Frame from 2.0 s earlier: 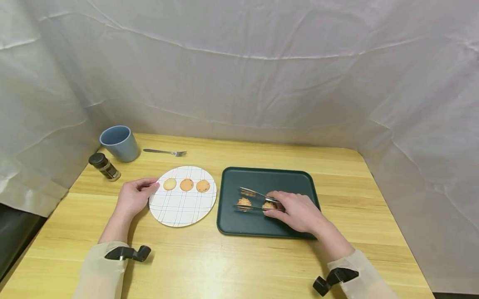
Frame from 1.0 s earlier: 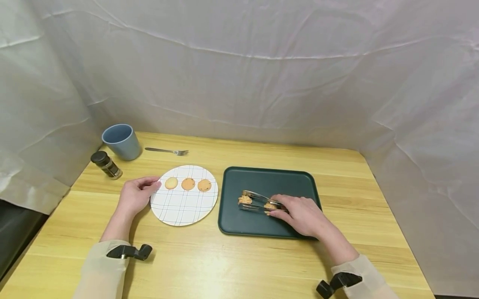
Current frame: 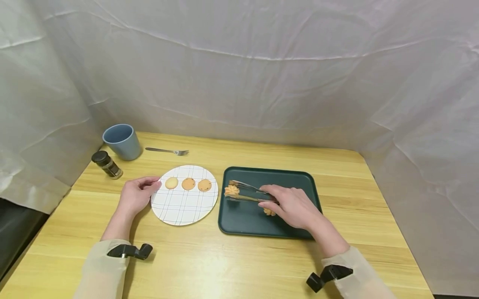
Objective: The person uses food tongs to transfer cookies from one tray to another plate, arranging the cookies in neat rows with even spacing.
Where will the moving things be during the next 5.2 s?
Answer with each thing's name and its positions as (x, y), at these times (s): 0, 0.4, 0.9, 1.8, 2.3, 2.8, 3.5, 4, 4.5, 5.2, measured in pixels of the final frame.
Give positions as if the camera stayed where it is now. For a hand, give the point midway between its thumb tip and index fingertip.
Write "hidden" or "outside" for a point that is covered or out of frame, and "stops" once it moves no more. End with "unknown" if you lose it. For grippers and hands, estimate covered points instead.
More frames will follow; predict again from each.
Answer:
metal food tongs: (251, 193) (242, 195) (228, 198) (222, 200) (222, 200) (224, 198) (252, 196) (270, 198) (285, 205) (290, 211)
flower-shaped cookie: (232, 191) (221, 193) (207, 197) (200, 200) stops
right hand: (260, 198) (249, 199) (235, 202) (227, 202) (226, 201) (230, 199) (258, 199) (275, 203) (289, 209) (296, 216)

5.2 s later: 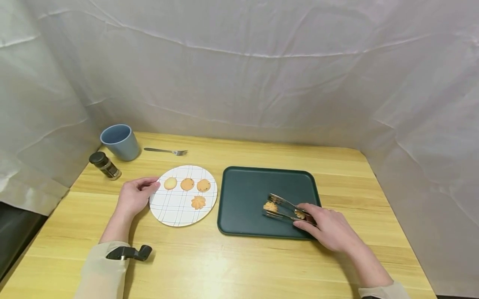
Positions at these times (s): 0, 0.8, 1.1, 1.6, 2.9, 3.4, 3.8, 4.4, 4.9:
metal food tongs: (290, 211) (290, 210) (286, 206) (274, 200) (229, 195) (212, 197) (202, 200) stops
flower-shaped cookie: (270, 207) (268, 204) (265, 201) (251, 196) (207, 193) (190, 196) (182, 200) stops
right hand: (296, 216) (298, 214) (294, 211) (281, 205) (237, 198) (220, 199) (211, 201) stops

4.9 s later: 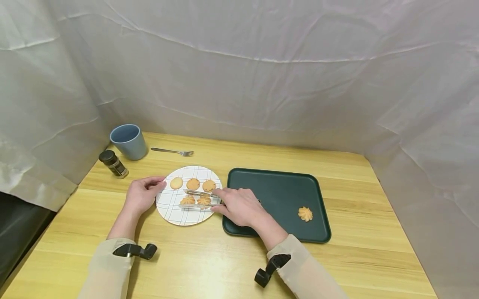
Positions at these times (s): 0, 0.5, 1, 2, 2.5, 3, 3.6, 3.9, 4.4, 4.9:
metal food tongs: (207, 200) (206, 200) (205, 199) (204, 199) (204, 199) (205, 198) (214, 198) (226, 198) (256, 194) (283, 196)
right hand: (213, 200) (212, 200) (211, 200) (210, 201) (211, 200) (212, 199) (222, 201) (235, 201) (263, 200) (289, 202)

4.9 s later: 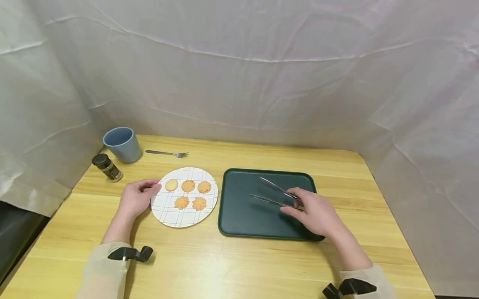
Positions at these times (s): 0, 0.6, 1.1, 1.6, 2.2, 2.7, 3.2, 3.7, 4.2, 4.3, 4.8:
metal food tongs: (278, 195) (300, 204) (315, 210) (321, 215) (322, 216) (316, 210) (299, 203) (281, 196) (261, 195) (256, 194) (236, 194)
flower-shaped cookie: (300, 213) (300, 213) (300, 213) (300, 213) (301, 210) (294, 204) (277, 197) (260, 193) (240, 192) (236, 192) (215, 192)
right hand: (284, 201) (305, 210) (320, 216) (326, 222) (327, 222) (322, 217) (305, 210) (288, 204) (268, 201) (264, 200) (243, 197)

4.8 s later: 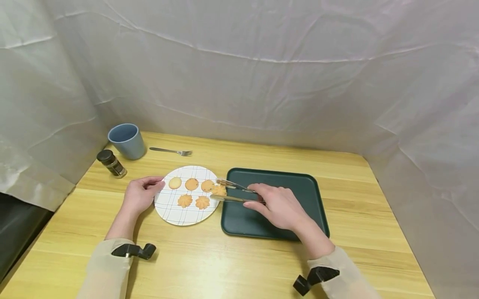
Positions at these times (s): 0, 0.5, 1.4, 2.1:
metal food tongs: (239, 194) (222, 194) (201, 192) (190, 195)
flower-shaped cookie: (219, 191) (203, 193) (183, 193) (173, 196)
right hand: (247, 197) (231, 197) (210, 195) (198, 194)

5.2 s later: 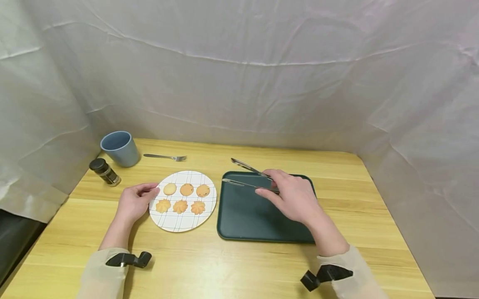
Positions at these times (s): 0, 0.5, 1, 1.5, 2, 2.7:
metal food tongs: (251, 178) (286, 176) (320, 181) (341, 183) (347, 190) (346, 192)
right hand: (261, 183) (295, 183) (328, 188) (347, 191) (354, 196) (353, 200)

